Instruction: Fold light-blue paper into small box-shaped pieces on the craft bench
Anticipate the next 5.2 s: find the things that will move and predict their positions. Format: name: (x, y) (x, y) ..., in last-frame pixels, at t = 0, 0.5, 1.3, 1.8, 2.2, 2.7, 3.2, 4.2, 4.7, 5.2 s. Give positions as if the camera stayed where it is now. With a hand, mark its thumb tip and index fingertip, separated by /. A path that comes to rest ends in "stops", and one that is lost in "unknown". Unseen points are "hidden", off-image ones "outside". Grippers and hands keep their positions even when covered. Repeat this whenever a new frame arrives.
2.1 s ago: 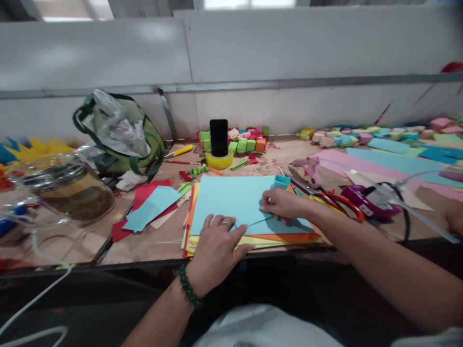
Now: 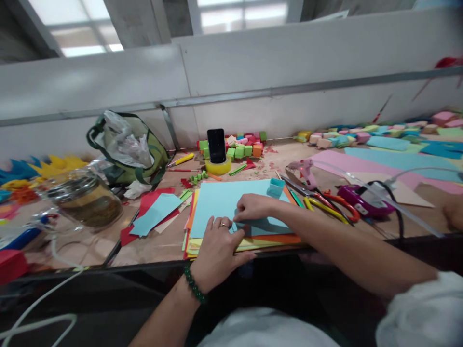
light-blue creased origami paper: (243, 225) (251, 219) (246, 223) (254, 220) (252, 223) (254, 223) (249, 218) (244, 211) (246, 216) (249, 224)
left hand: (256, 254)/(249, 229) (255, 254)/(249, 227) (253, 255)/(249, 227) (251, 240)/(244, 218) (244, 222)/(241, 228) (248, 229)/(247, 222) (239, 219)/(243, 215) (241, 237)/(255, 233) (236, 240)/(246, 241) (230, 227)/(245, 225)
right hand: (237, 220)/(246, 219) (261, 210)/(274, 214) (259, 213)/(261, 211) (268, 212)/(265, 210) (264, 218)/(259, 212) (266, 217)/(261, 215) (268, 214)/(264, 211) (261, 219)/(261, 215) (262, 214)/(250, 214) (267, 222)/(256, 228)

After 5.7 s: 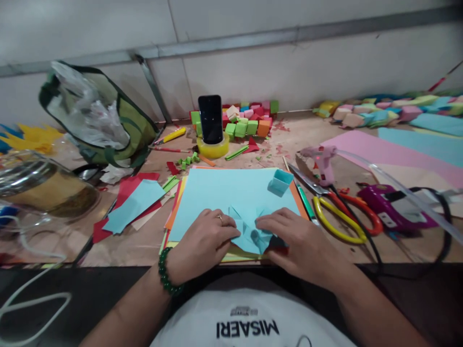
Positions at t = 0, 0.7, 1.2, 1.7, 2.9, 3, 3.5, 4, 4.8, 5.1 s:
light-blue creased origami paper: (248, 232) (251, 227) (249, 227) (253, 228) (238, 215) (239, 220) (240, 216) (238, 221) (250, 234) (248, 226)
left hand: (231, 236)/(240, 239) (234, 227)/(238, 220) (223, 244)/(237, 245) (236, 233)/(244, 231) (234, 228)/(230, 235) (228, 226)/(229, 232) (221, 220)/(227, 216) (213, 232)/(222, 233) (225, 222)/(220, 200) (243, 241)/(241, 207)
right hand: (276, 242)/(259, 235) (270, 229)/(267, 221) (285, 238)/(266, 243) (265, 214)/(262, 201) (257, 233)/(248, 226) (256, 229)/(250, 231) (258, 221)/(250, 216) (271, 230)/(259, 235) (273, 222)/(262, 194) (261, 209)/(260, 187)

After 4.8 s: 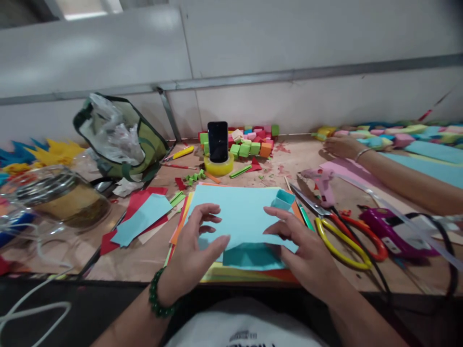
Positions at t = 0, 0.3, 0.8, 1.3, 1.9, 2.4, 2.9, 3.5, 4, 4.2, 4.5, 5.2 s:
light-blue creased origami paper: (253, 254) (252, 245) (252, 241) (256, 241) (262, 257) (258, 267) (251, 242) (240, 246) (243, 243) (240, 243) (240, 244) (238, 246)
left hand: (230, 240)/(226, 218) (247, 259)/(245, 226) (238, 235)/(242, 234) (227, 233)/(223, 202) (243, 242)/(236, 231) (225, 230)/(223, 236) (247, 236)/(252, 238) (229, 243)/(225, 248) (240, 227)/(236, 233) (236, 229)/(234, 232) (236, 229)/(236, 233) (234, 231)/(246, 225)
right hand: (276, 242)/(265, 213) (264, 228)/(263, 206) (259, 235)/(266, 238) (290, 235)/(300, 247) (265, 236)/(261, 212) (266, 249)/(258, 221) (261, 233)/(263, 214) (259, 236)/(262, 239) (258, 229)/(257, 222) (259, 230)/(259, 226) (263, 234)/(254, 234) (256, 224)/(248, 198)

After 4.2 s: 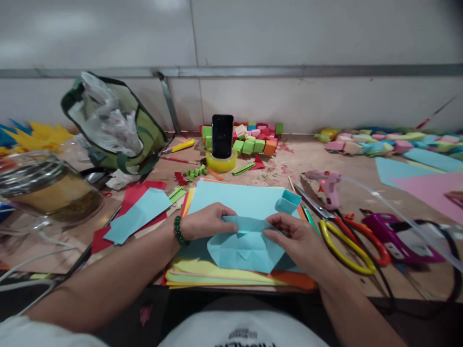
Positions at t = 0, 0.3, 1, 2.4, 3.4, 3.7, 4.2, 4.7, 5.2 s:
light-blue creased origami paper: (245, 244) (244, 246) (245, 249) (250, 260) (248, 243) (249, 247) (250, 240) (257, 259) (254, 264)
left hand: (241, 230)/(238, 232) (241, 230)/(240, 234) (240, 232)/(252, 226) (240, 236)/(247, 246) (243, 222)/(240, 226) (241, 226)/(236, 231) (240, 219)/(232, 224) (244, 242)/(238, 240) (238, 234)/(247, 224)
right hand: (265, 231)/(264, 227) (269, 236)/(259, 236) (263, 226)/(259, 198) (257, 231)/(259, 206) (256, 228)/(262, 232) (259, 229)/(259, 228) (262, 227)/(263, 224) (255, 231)/(253, 229) (261, 234)/(252, 214)

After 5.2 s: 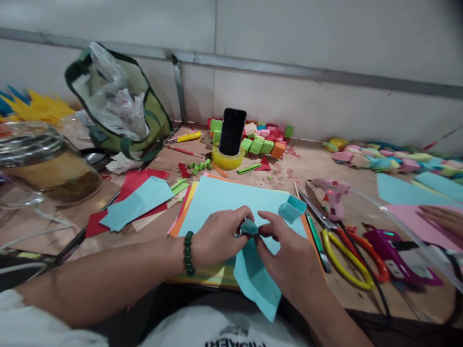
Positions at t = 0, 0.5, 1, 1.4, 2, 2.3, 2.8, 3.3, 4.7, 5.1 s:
light-blue creased origami paper: (255, 267) (254, 263) (246, 264) (243, 263) (249, 265) (248, 266) (248, 268) (254, 270) (244, 269) (254, 251)
left hand: (241, 235)/(250, 226) (240, 237)/(233, 245) (238, 232)/(246, 241) (241, 234)/(249, 240) (243, 242)/(252, 239) (246, 244)/(255, 200) (244, 244)/(255, 200) (249, 240)/(257, 233) (240, 233)/(252, 236) (246, 221)/(257, 221)
right hand: (265, 238)/(258, 216) (263, 232)/(255, 213) (264, 231)/(252, 235) (252, 232)/(249, 232) (257, 230)/(252, 234) (261, 232)/(253, 234) (257, 233)/(254, 233) (261, 233)/(258, 238) (256, 236)/(253, 239) (267, 234)/(262, 228)

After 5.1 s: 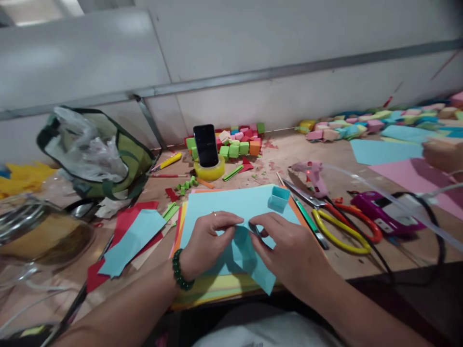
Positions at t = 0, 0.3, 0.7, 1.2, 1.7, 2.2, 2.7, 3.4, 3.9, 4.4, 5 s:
light-blue creased origami paper: (250, 253) (252, 258) (252, 264) (248, 263) (241, 242) (242, 249) (249, 224) (249, 232) (250, 238) (248, 250) (249, 252)
left hand: (236, 226)/(246, 222) (241, 230)/(249, 230) (240, 237)/(246, 232) (237, 238)/(244, 229) (249, 257)/(244, 201) (252, 242)/(243, 200) (249, 234)/(239, 197) (232, 230)/(244, 232) (232, 234)/(243, 225) (233, 243)/(237, 238) (238, 246)/(241, 239)
right hand: (256, 232)/(251, 228) (253, 230)/(249, 229) (253, 228)/(254, 237) (245, 227)/(244, 233) (249, 228)/(246, 228) (258, 228)/(252, 224) (256, 223)/(260, 239) (260, 223)/(254, 215) (272, 229)/(262, 231) (264, 234)/(254, 245) (258, 242)/(245, 227)

